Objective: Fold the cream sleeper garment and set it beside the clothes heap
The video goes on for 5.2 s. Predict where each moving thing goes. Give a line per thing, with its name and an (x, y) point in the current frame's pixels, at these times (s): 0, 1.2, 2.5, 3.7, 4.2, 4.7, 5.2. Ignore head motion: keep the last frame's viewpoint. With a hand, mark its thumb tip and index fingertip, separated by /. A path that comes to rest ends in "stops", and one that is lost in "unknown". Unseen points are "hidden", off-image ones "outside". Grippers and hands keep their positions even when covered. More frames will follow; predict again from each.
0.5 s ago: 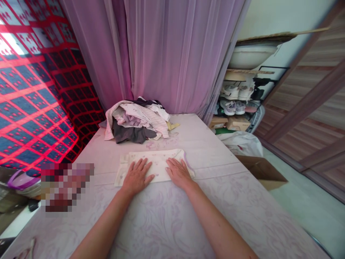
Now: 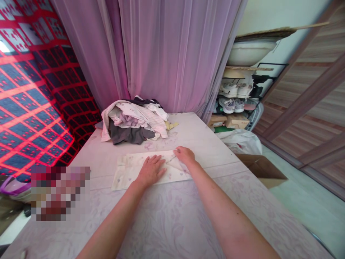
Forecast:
left hand: (164, 170)/(164, 163) (147, 165)/(141, 156) (130, 162)/(125, 163) (131, 172)/(134, 171) (128, 169)/(128, 169) (152, 170)/(149, 160) (146, 168)/(143, 159)
right hand: (175, 150)/(176, 150) (163, 161)/(167, 153) (165, 161)/(167, 154) (165, 161)/(167, 154) (165, 160)/(167, 154) (161, 166)/(160, 157) (151, 167)/(151, 158)

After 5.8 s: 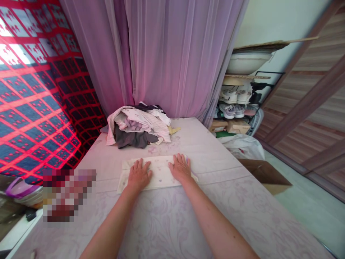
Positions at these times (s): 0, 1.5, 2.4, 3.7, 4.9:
cream sleeper garment with purple collar: (158, 172) (158, 173) (162, 173) (154, 170) (151, 175)
left hand: (150, 170)/(149, 162) (149, 167)/(142, 159) (154, 170)/(152, 164) (177, 169)/(177, 162) (138, 178)/(135, 175)
right hand: (170, 162)/(174, 156) (157, 171)/(159, 161) (193, 166)/(193, 169) (176, 160)/(171, 151) (148, 164)/(147, 163)

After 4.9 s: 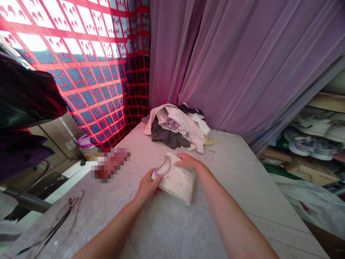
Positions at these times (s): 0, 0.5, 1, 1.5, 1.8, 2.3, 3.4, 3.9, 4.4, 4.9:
cream sleeper garment with purple collar: (175, 178) (175, 179) (189, 175) (191, 177) (192, 177) (191, 177) (190, 178) (188, 177) stops
left hand: (164, 175)/(160, 170) (159, 179)/(155, 176) (177, 159)/(175, 152) (176, 181)/(175, 179) (176, 180)/(175, 177) (178, 184)/(180, 181) (179, 170)/(173, 168) (178, 164)/(178, 164) (174, 163)/(175, 157) (187, 178)/(185, 167)
right hand: (175, 165)/(174, 163) (175, 165)/(178, 164) (197, 176)/(200, 183) (205, 187)/(205, 193) (208, 187)/(206, 190) (205, 190)/(205, 193) (208, 181)/(205, 186) (205, 175)/(204, 173) (206, 172)/(205, 168) (200, 171)/(200, 162)

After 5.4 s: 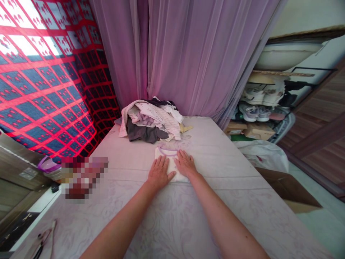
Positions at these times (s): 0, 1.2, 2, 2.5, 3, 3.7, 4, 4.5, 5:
cream sleeper garment with purple collar: (171, 165) (170, 164) (177, 168) (179, 168) (180, 167) (179, 169) (178, 168) stops
left hand: (175, 172)/(169, 160) (158, 180)/(155, 167) (167, 194)/(170, 190) (150, 175)/(153, 171) (142, 170)/(144, 166) (143, 171)/(146, 168) (143, 171)/(146, 168) (149, 174)/(151, 171) (170, 187)/(172, 181)
right hand: (176, 159)/(177, 152) (180, 175)/(181, 166) (204, 168)/(203, 165) (164, 169)/(162, 161) (159, 164)/(159, 156) (174, 159)/(179, 153) (177, 154)/(180, 148) (192, 159)/(191, 161) (198, 168)/(196, 171)

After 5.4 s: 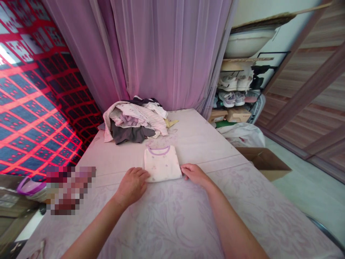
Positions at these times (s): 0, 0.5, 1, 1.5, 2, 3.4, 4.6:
left hand: (146, 179)/(150, 177) (171, 171)/(172, 161) (170, 172)/(171, 161) (170, 172)/(172, 161) (170, 172)/(172, 161) (169, 169)/(169, 157) (160, 168)/(158, 159)
right hand: (183, 169)/(180, 173) (184, 173)/(179, 174) (183, 176)/(178, 174) (180, 177)/(176, 172) (179, 176)/(175, 169) (178, 161)/(174, 155) (164, 164)/(165, 156)

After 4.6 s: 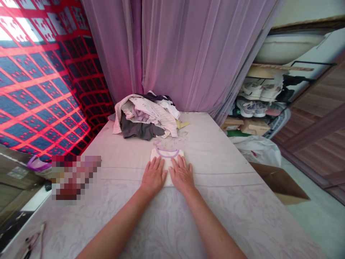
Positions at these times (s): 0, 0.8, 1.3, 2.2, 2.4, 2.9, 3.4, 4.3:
cream sleeper garment with purple collar: (167, 167) (168, 167) (167, 167) (202, 124) (202, 127) stops
left hand: (166, 171)/(164, 161) (152, 172)/(150, 169) (143, 163)/(143, 158) (138, 162)/(137, 156) (138, 161)/(137, 156) (138, 162)/(137, 156) (139, 160)/(138, 155) (142, 165)/(138, 156)
right hand: (171, 168)/(172, 159) (182, 174)/(185, 176) (180, 169)/(185, 159) (215, 122)/(223, 120) (203, 134)/(205, 128) (197, 137)/(195, 133) (188, 151)/(189, 145) (191, 173)/(187, 167)

